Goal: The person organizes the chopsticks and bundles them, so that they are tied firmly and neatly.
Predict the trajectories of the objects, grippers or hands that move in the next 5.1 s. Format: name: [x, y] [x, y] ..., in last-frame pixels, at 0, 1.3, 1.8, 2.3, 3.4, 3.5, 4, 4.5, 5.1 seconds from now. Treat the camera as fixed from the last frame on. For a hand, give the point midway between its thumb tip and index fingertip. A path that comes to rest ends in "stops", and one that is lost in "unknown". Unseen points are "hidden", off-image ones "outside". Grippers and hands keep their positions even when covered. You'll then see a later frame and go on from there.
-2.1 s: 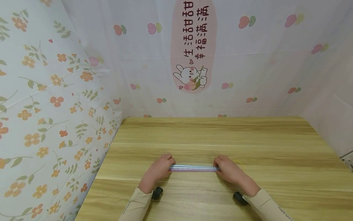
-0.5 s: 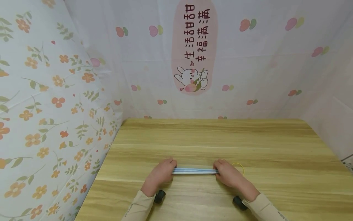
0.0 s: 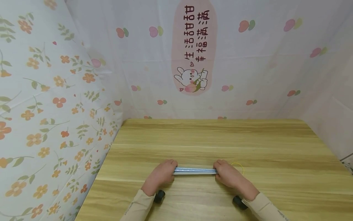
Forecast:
left hand: [174, 173] [177, 173] [182, 177] [182, 176] [182, 175] [183, 175] [179, 172] [180, 172] [182, 172]
right hand: [218, 174] [216, 174] [219, 174] [220, 172] [219, 172] [219, 172] [213, 168] [215, 153] [215, 155]

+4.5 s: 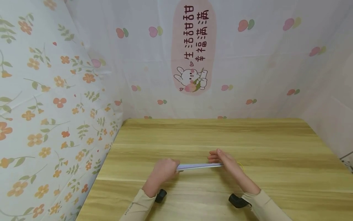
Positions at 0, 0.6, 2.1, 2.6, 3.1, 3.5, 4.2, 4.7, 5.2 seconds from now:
right hand: [216, 152] [215, 154] [216, 152] [215, 153] [218, 154] [217, 155] [220, 155] [223, 154] [229, 155]

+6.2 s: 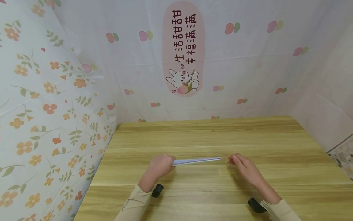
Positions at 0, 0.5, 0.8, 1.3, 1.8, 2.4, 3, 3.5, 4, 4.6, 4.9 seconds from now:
yellow rubber band: [232, 166] [232, 166] [232, 166] [231, 167] [230, 167] [228, 164] [224, 158] [220, 156] [216, 157] [209, 158] [208, 158]
right hand: [234, 158] [233, 169] [234, 173] [235, 176] [236, 174] [234, 169] [229, 159] [224, 158] [220, 159] [213, 163] [211, 165]

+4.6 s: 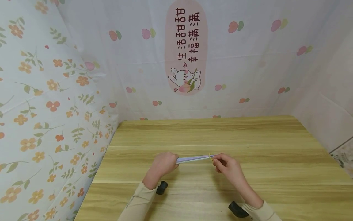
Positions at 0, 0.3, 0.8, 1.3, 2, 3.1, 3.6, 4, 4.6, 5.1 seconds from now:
yellow rubber band: [211, 157] [210, 157] [212, 163] [212, 166] [208, 163] [218, 158] [217, 159] [215, 160] [212, 161] [211, 162]
right hand: [215, 162] [213, 164] [216, 165] [212, 174] [211, 163] [223, 153] [218, 155] [215, 157] [214, 158] [213, 165]

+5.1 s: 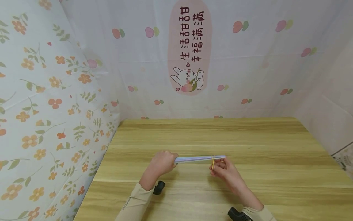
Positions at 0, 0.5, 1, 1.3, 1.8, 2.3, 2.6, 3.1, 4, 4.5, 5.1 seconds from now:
bunch of pastel chopsticks: [195, 158] [195, 161] [190, 157] [189, 155] [191, 150] [195, 156] [194, 158] [196, 161] [195, 158] [198, 161] [193, 153]
yellow rubber band: [213, 163] [215, 167] [210, 166] [209, 164] [216, 156] [220, 157] [219, 158] [216, 161] [213, 161] [217, 167] [214, 160]
right hand: [215, 165] [216, 174] [209, 178] [206, 172] [220, 156] [223, 155] [223, 154] [219, 159] [215, 164] [214, 176] [214, 164]

